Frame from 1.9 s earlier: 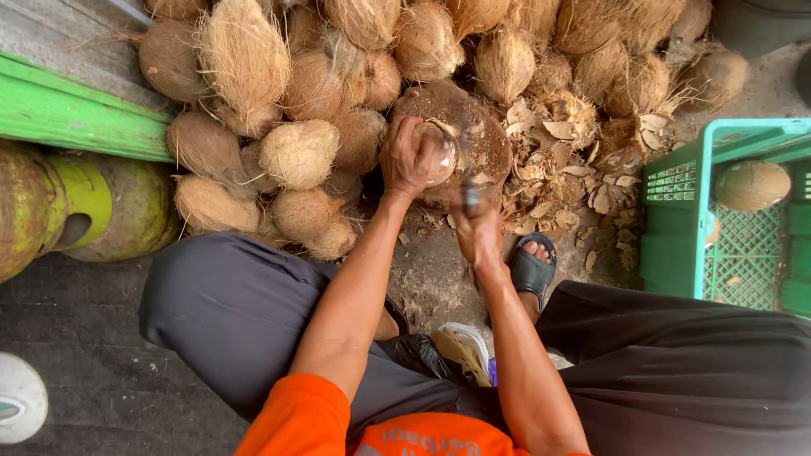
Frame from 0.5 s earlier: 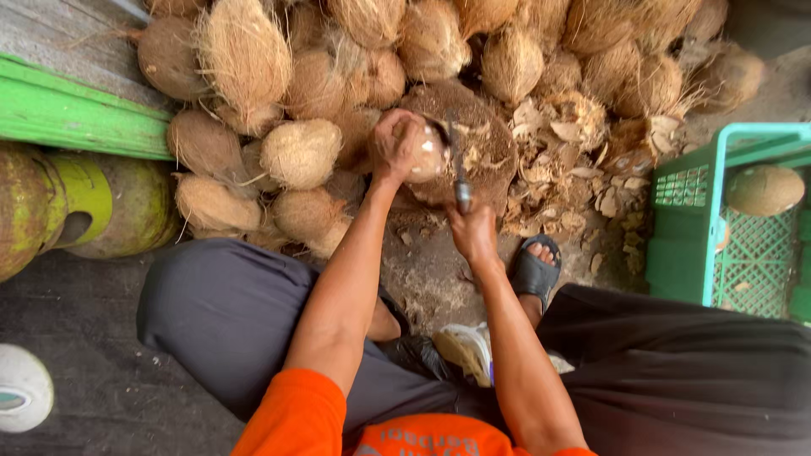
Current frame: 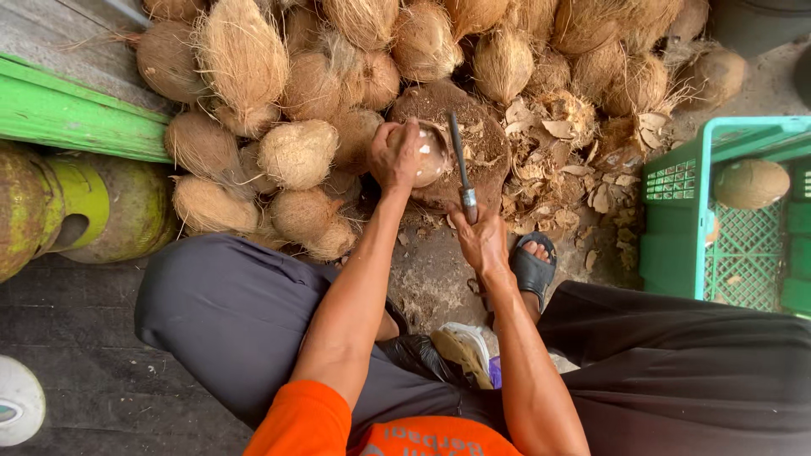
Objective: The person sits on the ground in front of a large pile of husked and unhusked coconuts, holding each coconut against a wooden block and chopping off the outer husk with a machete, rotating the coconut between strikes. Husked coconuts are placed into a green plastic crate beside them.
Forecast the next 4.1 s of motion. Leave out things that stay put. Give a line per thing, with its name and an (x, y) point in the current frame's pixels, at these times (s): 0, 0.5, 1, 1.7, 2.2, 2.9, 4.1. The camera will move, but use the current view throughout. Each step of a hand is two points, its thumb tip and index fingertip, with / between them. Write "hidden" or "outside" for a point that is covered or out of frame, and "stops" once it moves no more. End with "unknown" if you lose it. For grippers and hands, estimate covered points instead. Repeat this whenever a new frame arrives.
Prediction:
machete with wooden handle: (469, 199) (477, 193) (466, 195) (483, 181) (486, 180) (459, 200) (459, 200)
left hand: (415, 118)/(404, 130) (426, 117)/(392, 112) (418, 108)/(412, 123) (417, 117)/(411, 133) (417, 116)/(409, 128) (411, 116)/(406, 126) (407, 118)/(403, 135)
right hand: (453, 205)/(464, 229) (459, 199)/(466, 218) (450, 200)/(453, 219) (462, 196)/(468, 215) (460, 190)/(466, 213) (442, 206)/(451, 225) (441, 206)/(451, 225)

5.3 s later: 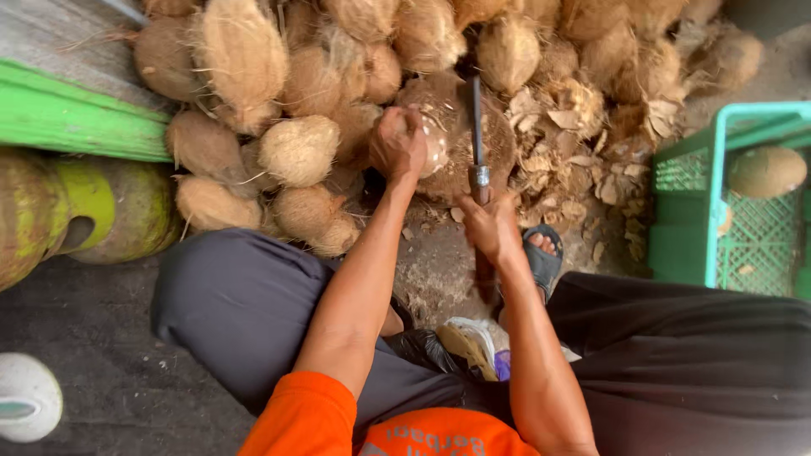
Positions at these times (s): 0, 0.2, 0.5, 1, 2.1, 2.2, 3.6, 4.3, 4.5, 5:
machete with wooden handle: (479, 177) (483, 177) (464, 183) (463, 182) (458, 186) (464, 184) (466, 179) (474, 196) stops
left hand: (415, 106)/(409, 115) (415, 107)/(409, 119) (414, 105)/(406, 114) (418, 109)/(411, 114) (424, 125)/(397, 119) (429, 131)/(396, 105) (420, 102)/(418, 115) (423, 113)/(403, 114) (414, 115)/(392, 123) (421, 108)/(409, 114)
right hand: (458, 197)/(464, 217) (451, 189)/(455, 204) (445, 197)/(456, 223) (446, 197)/(461, 216) (438, 196)/(452, 214) (442, 195)/(453, 214) (451, 190)/(459, 211) (461, 208)/(468, 218) (452, 202)/(462, 219) (455, 200)/(463, 219)

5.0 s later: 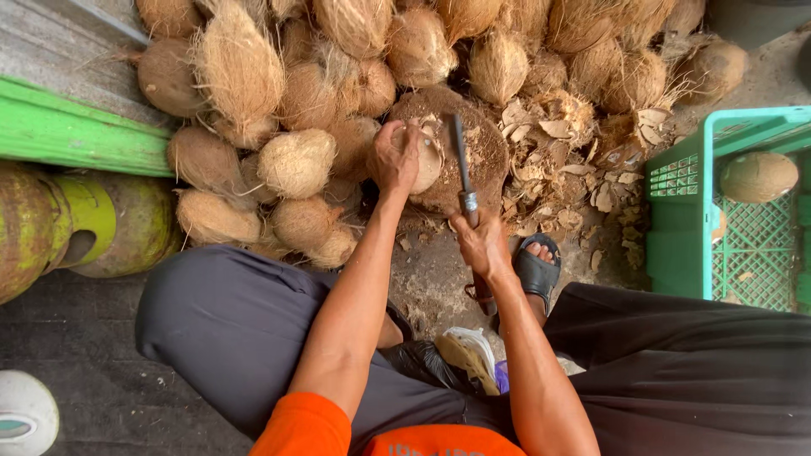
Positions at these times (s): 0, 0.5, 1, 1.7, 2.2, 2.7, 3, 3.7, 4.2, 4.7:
machete with wooden handle: (469, 203) (458, 211) (457, 217) (480, 189) (454, 199) (453, 198) (452, 201) (497, 191) (478, 197) (478, 193)
left hand: (415, 124)/(404, 130) (409, 134)/(406, 131) (417, 134)/(390, 127) (416, 132)/(406, 125) (412, 133)/(404, 130) (408, 129)/(401, 124) (419, 140)/(372, 114) (422, 134)/(413, 132) (432, 137)/(420, 145) (429, 138)/(421, 137)
right hand: (450, 212)/(458, 231) (448, 218)/(451, 231) (441, 224)/(452, 240) (451, 199)/(458, 222) (434, 205)/(440, 223) (438, 206)/(442, 225) (433, 214)/(445, 236) (475, 200)/(483, 223) (455, 207)/(460, 224) (457, 200)/(466, 223)

